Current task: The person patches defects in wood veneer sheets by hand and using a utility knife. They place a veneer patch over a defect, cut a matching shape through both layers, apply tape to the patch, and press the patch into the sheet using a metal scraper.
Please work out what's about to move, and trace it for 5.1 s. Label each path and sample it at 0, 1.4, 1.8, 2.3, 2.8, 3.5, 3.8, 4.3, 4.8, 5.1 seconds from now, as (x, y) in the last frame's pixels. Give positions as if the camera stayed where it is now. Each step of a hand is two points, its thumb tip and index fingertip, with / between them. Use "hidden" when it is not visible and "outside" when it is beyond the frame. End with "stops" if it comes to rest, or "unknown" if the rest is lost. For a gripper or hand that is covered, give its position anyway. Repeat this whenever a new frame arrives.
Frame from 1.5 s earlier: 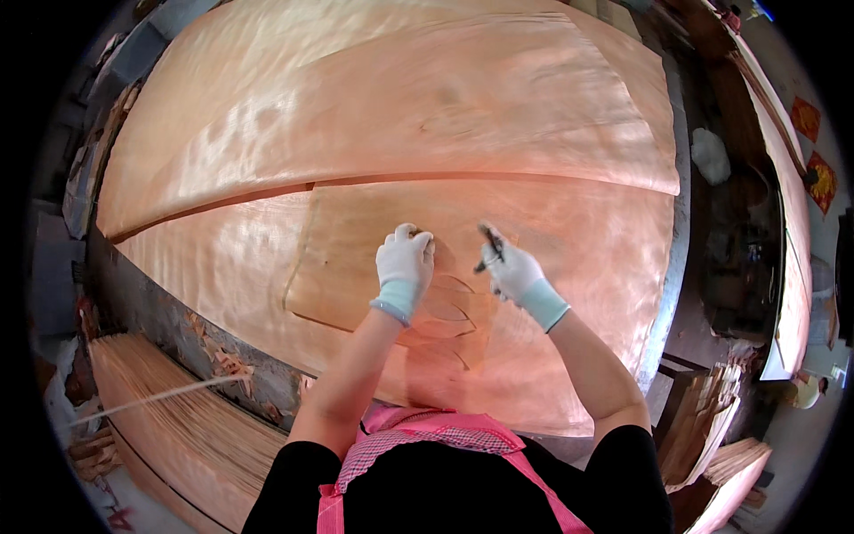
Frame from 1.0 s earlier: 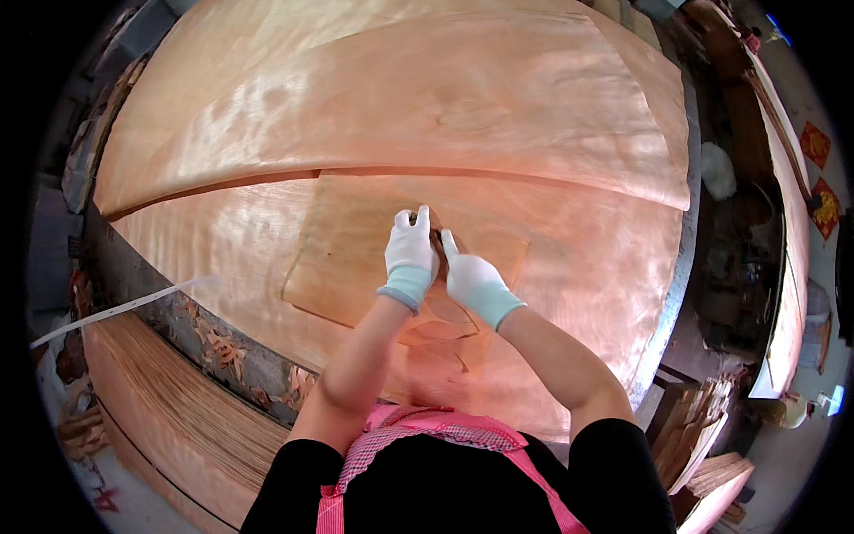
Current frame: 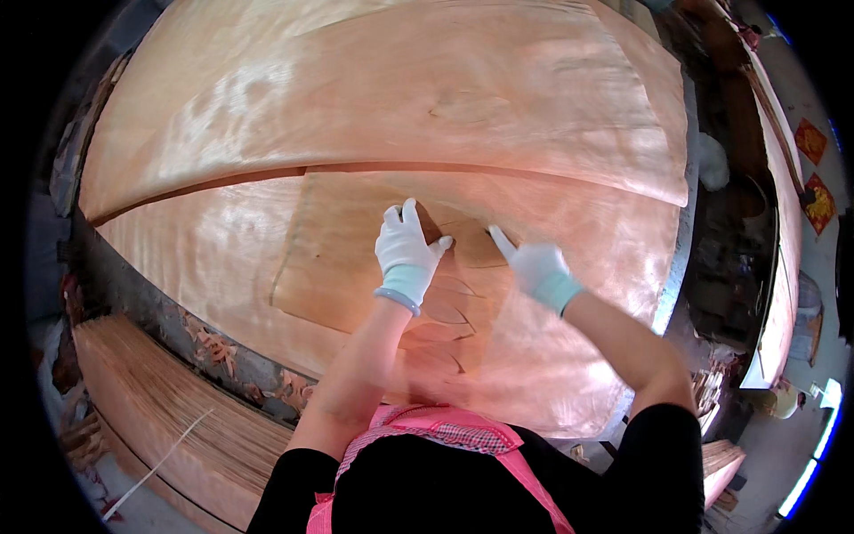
black utility knife: (499, 236) (480, 268) (483, 255) (397, 215) (224, 356) (433, 338) (478, 264) (483, 254) stops
small veneer sheet with leaf-shaped cutouts: (367, 256) (344, 264) (285, 263) (278, 263) stops
leaf-shaped veneer patch: (470, 243) (487, 229) (465, 227) hidden hidden (469, 274) (461, 249) (464, 240) (471, 244) (471, 244)
long white perforated tape strip: (160, 463) (160, 463) (160, 463) (59, 330) hidden (90, 386) (115, 464) (109, 413) (88, 359) (108, 407)
left hand: (443, 240)/(407, 201) (269, 310)/(271, 291) (210, 313)/(200, 289) (133, 360)/(145, 308) (212, 373)/(205, 335) (388, 339)/(394, 335) (404, 308)/(409, 309) (432, 239)/(433, 245) (427, 265)/(418, 275) (381, 240)/(371, 246)
right hand: (522, 260)/(496, 227) (493, 267)/(477, 240) (494, 259)/(477, 231) (404, 234)/(363, 197) (200, 368)/(204, 357) (412, 348)/(406, 319) (479, 276)/(473, 248) (475, 254)/(456, 232) (459, 269)/(434, 241) (464, 264)/(431, 245)

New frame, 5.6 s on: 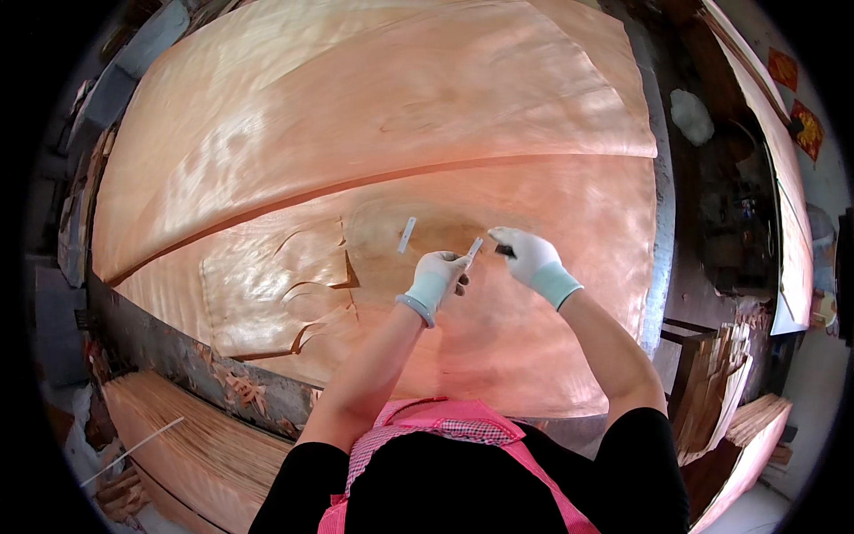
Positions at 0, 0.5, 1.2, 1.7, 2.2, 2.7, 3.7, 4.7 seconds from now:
black utility knife: (506, 250) (516, 279) (490, 262) (473, 280) (460, 309) (496, 402) hidden (418, 262)
small veneer sheet with leaf-shaped cutouts: (278, 291) (278, 291) (278, 291) (278, 291) (285, 291) (241, 275) (153, 172) (292, 166)
long white perforated tape strip: (133, 450) (132, 426) (120, 383) (122, 437) (126, 427) stops
large veneer sheet: (414, 274) (414, 274) (414, 274) (414, 274) (414, 274) (397, 274) (377, 77) (391, 110)
knotty veneer offcut: hidden hidden hidden hidden hidden hidden (428, 224) (363, 275)
left hand: (469, 256)/(466, 265) (445, 270)/(431, 271) (431, 244)/(415, 249) (417, 275)/(397, 280) (264, 356)/(235, 318) (196, 344)/(187, 335) (213, 286)/(200, 268) (361, 285)/(327, 236)
right hand: (508, 251)/(490, 232) (504, 281)/(471, 255) (473, 260)/(445, 229) (460, 278)/(436, 245) (471, 314)/(443, 286) (485, 406)/(472, 377) outside (417, 267)/(417, 256)

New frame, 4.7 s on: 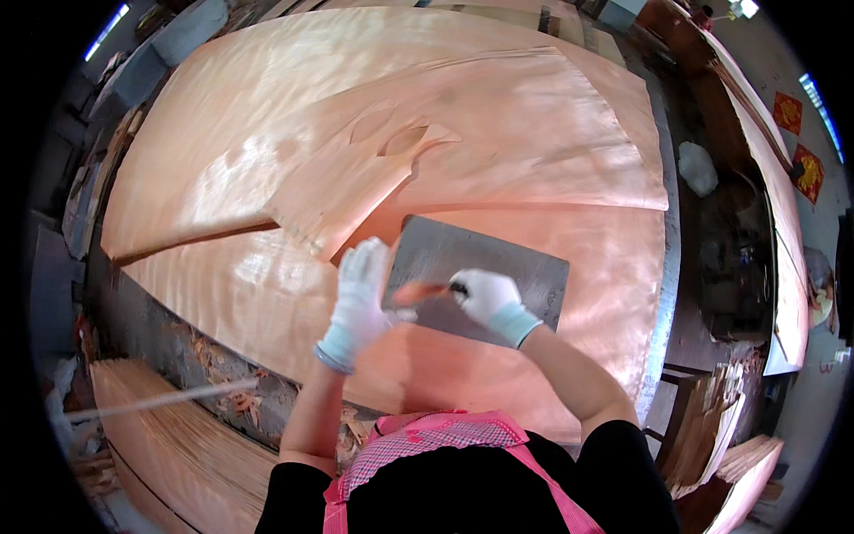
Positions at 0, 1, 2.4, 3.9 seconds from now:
black utility knife: (459, 288) (570, 333) (542, 368) (534, 344)
small veneer sheet with leaf-shaped cutouts: (350, 180) (350, 180) (350, 180) (475, 354)
large veneer sheet with dark knot: (407, 340) (388, 330) (459, 303) (393, 299)
gray rectangular metal plate: (480, 278) (480, 277) (509, 347) hidden
left hand: (408, 302)/(382, 252) (447, 410)/(451, 389) (426, 388)/(429, 378) (432, 396)/(436, 391)
right hand: (459, 292)/(458, 283) (550, 318)/(549, 321) (554, 324)/(548, 322) (521, 350)/(528, 328)

